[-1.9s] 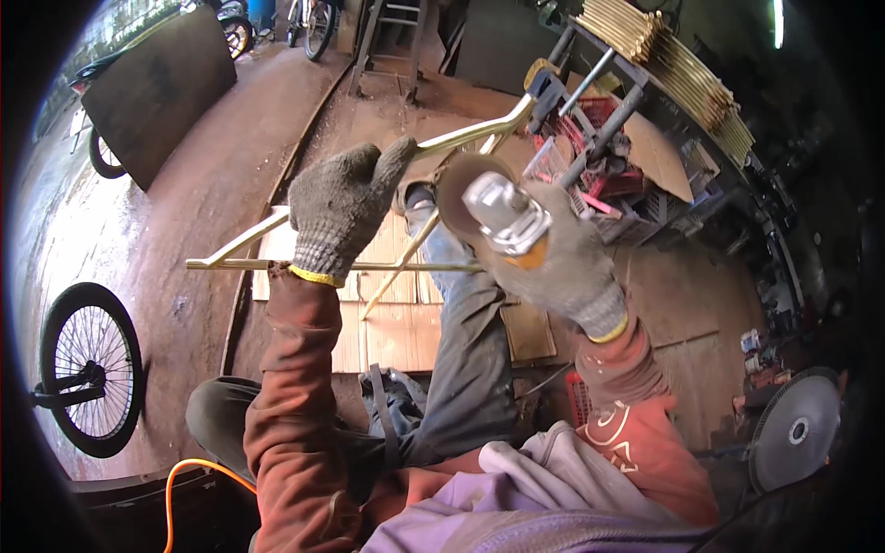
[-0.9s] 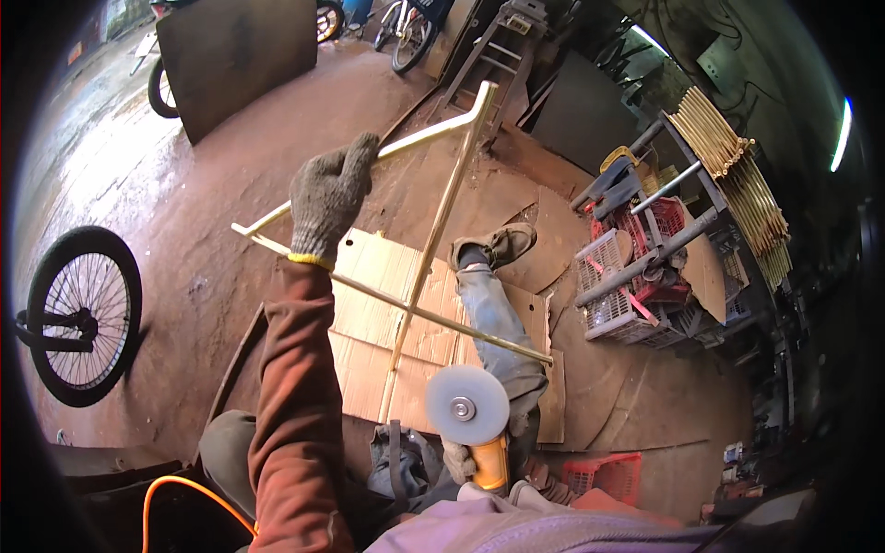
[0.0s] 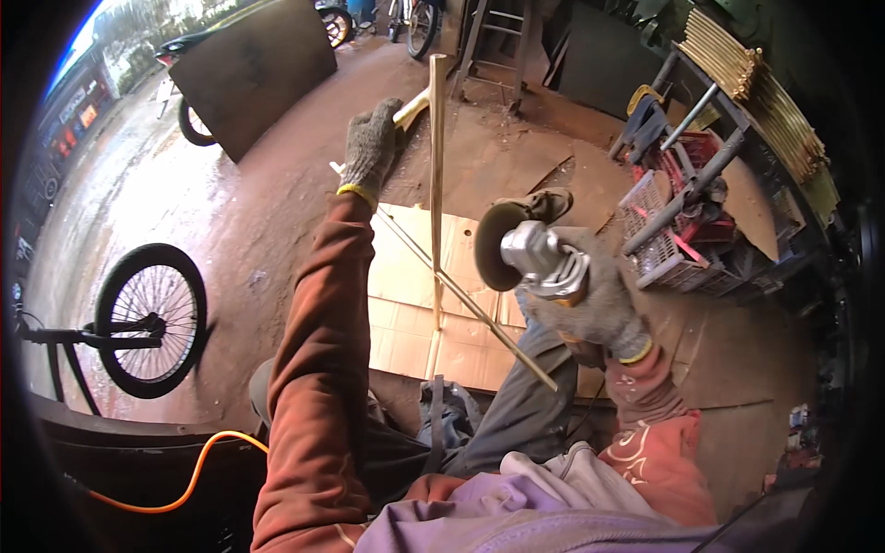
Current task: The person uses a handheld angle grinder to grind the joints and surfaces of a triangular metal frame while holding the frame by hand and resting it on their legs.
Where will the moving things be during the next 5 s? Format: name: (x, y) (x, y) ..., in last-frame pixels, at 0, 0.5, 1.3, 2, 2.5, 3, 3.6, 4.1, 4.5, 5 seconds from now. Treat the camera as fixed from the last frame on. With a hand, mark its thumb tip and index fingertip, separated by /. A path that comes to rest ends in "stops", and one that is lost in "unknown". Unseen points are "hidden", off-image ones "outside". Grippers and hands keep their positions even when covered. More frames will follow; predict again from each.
triangular gold metal tube frame: (436, 221) (433, 194) (442, 181) (451, 246) (452, 235) (454, 244) (419, 248) (392, 243) (418, 275) (422, 278)
orange and silver angle grinder: (546, 270) (494, 248) (501, 221) (510, 225) (515, 210) (524, 222) (522, 269) (468, 291) (479, 224) (480, 218)
left hand: (396, 100)/(408, 113) (413, 116)/(419, 117) (416, 123)/(419, 118) (425, 131)/(428, 122) (431, 110)/(428, 140) (435, 111)/(436, 142) (440, 137)/(450, 141) (422, 137)/(436, 146) (437, 150)/(445, 153) (435, 156)/(440, 165)
right hand: (534, 306)/(549, 239) (485, 276)/(506, 221) (491, 255)/(515, 199) (503, 260)/(527, 193) (508, 249)/(531, 181) (515, 264)/(543, 197) (498, 315)/(527, 242) (456, 336)/(467, 272) (462, 291)/(479, 206) (465, 289)/(482, 196)

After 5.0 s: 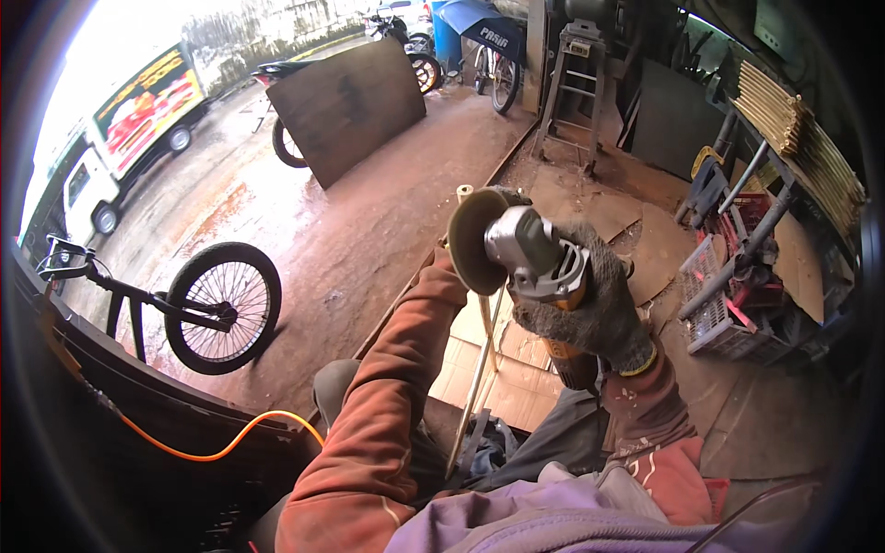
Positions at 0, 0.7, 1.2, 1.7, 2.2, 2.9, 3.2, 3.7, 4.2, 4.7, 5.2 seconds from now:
triangular gold metal tube frame: (487, 315) (494, 329) (498, 327) (540, 296) (515, 321) (519, 302) (494, 306) (485, 259) (518, 262) (580, 273) (615, 318)
orange and silver angle grinder: (536, 263) (534, 312) (530, 312) (562, 391) (587, 320) (627, 371) (604, 384) (622, 401) (731, 434) (725, 327) (704, 396)
left hand: (510, 210)/(514, 219) (521, 216)/(528, 202) (531, 219)/(540, 201) (553, 213)/(562, 209) (533, 216)/(548, 210) (512, 229)/(532, 198) (512, 250)/(506, 191) (499, 205)/(507, 176) (529, 227)/(535, 229) (565, 290)/(573, 296) (603, 329)/(605, 333)
right hand: (518, 317)/(541, 246) (530, 345)/(553, 280) (522, 341)/(554, 286) (546, 425)/(589, 356) (556, 366)/(604, 293) (621, 371)/(631, 341) (637, 372)/(603, 371) (631, 397)/(613, 404) (750, 437)/(729, 416) (713, 380)/(728, 300) (696, 444)/(723, 372)

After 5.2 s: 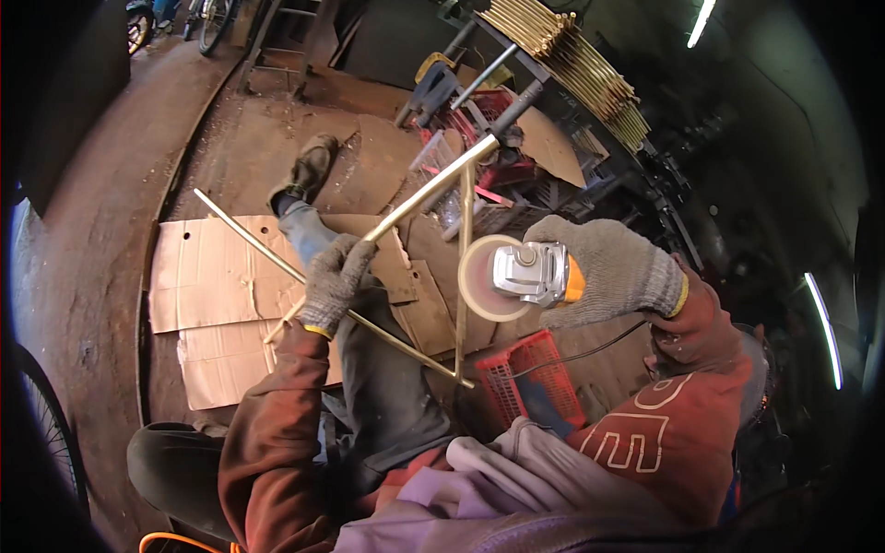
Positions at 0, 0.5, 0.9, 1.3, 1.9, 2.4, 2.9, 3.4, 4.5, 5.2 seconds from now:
orange and silver angle grinder: (530, 274) (520, 228) (516, 248) (514, 228) (506, 217) (518, 210) stops
right hand: (548, 319)/(540, 246) (533, 275)/(533, 197) (531, 287)/(535, 213) (529, 275)/(531, 196) (521, 262)/(526, 180) (528, 260)/(537, 181) (530, 261)/(537, 180) (531, 262)/(533, 185) (524, 264)/(528, 186) (524, 260)/(535, 181)

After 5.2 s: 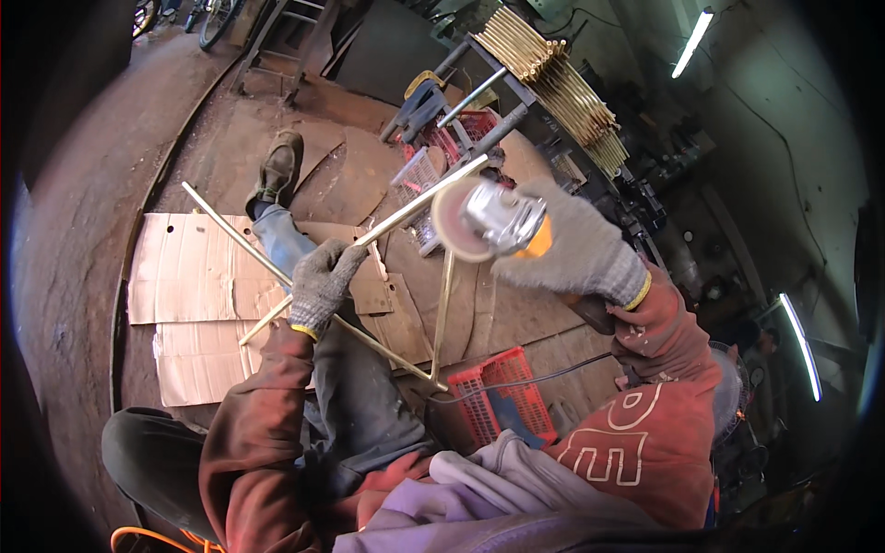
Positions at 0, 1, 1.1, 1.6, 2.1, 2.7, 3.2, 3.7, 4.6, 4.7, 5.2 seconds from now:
triangular gold metal tube frame: (366, 239) (369, 246) (369, 246) (368, 245) (365, 246) (363, 249) (364, 251) (338, 254) (337, 255) (337, 254) (329, 257)
orange and silver angle grinder: (503, 221) (483, 293) (487, 273) (494, 252) (483, 284) (493, 239) (499, 245) (376, 394) (313, 407) (316, 406) (479, 382)
left hand: (362, 250)/(352, 256) (366, 255)/(355, 263) (365, 256)/(355, 264) (363, 254)/(353, 262) (361, 256)/(354, 263) (359, 256)/(353, 264) (360, 259)/(354, 266) (337, 262)/(335, 271) (334, 264)/(333, 274) (333, 263)/(333, 274) (346, 261)/(335, 268)
right hand: (506, 267)/(518, 195) (497, 328)/(510, 264) (498, 314)/(513, 251) (501, 299)/(519, 235) (492, 324)/(503, 262) (494, 290)/(513, 219) (497, 297)/(515, 226) (381, 394)/(362, 361) (332, 385)/(337, 373) (332, 382)/(338, 370) (465, 405)/(463, 344)

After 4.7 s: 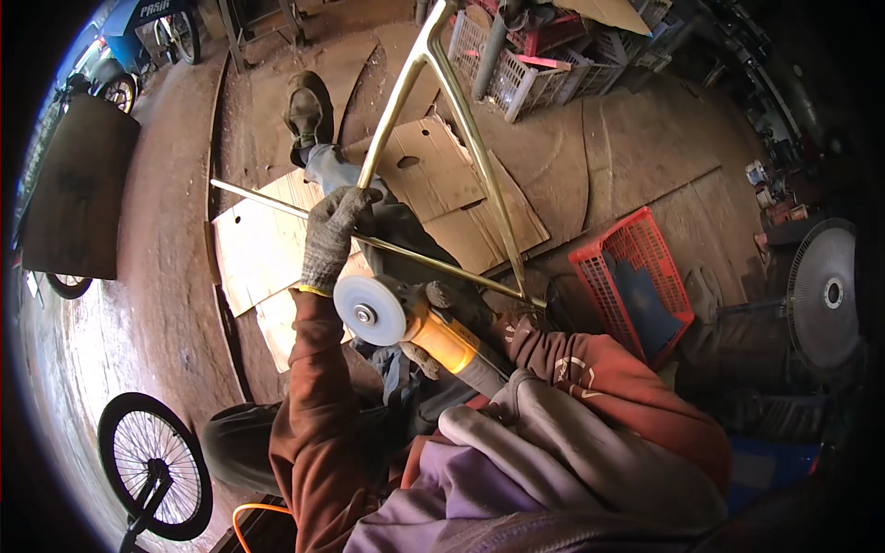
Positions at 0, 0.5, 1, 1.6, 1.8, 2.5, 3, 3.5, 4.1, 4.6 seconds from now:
triangular gold metal tube frame: (366, 180) (365, 183) (371, 184) (376, 181) (375, 180) (375, 181) (364, 190) (364, 193) (373, 185) (385, 182)
orange and silver angle grinder: (419, 326) (562, 299) (569, 250) (555, 230) (546, 110) (534, 202) (594, 246) (552, 139) (547, 117) (545, 244)
left hand: (361, 193)/(375, 199) (383, 179)/(380, 190) (386, 178)/(377, 188) (391, 176)/(378, 194) (389, 177)/(377, 193) (394, 178)/(381, 192) (380, 185)/(377, 191) (383, 187)/(379, 200) (388, 184)/(381, 198) (403, 178)/(388, 194)
right hand: (427, 300)/(439, 280) (544, 333)/(538, 248) (590, 283)/(579, 217) (583, 272)/(572, 193) (564, 195)/(565, 105) (572, 237)/(566, 152) (606, 299)/(591, 216) (566, 194)/(539, 108) (558, 190)/(531, 105) (565, 286)/(569, 210)

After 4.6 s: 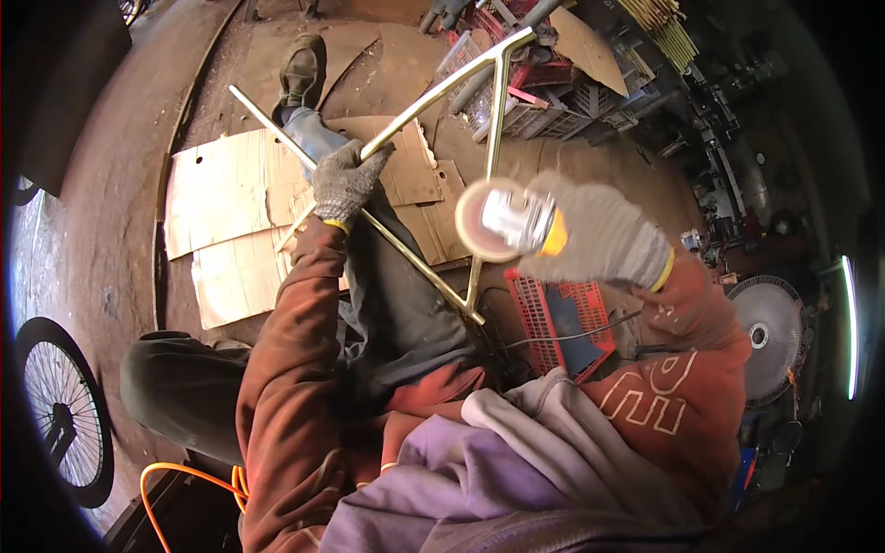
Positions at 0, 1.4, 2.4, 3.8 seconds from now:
triangular gold metal tube frame: (368, 151) (346, 148) (330, 140) (332, 134)
orange and silver angle grinder: (517, 221) (537, 173) (596, 192) (519, 200)
left hand: (387, 151)/(365, 163) (366, 147)/(359, 153) (354, 141)/(347, 159) (353, 130)/(348, 138)
right hand: (530, 259)/(542, 198) (538, 222)/(542, 163) (584, 222)/(597, 153) (533, 253)/(504, 182)

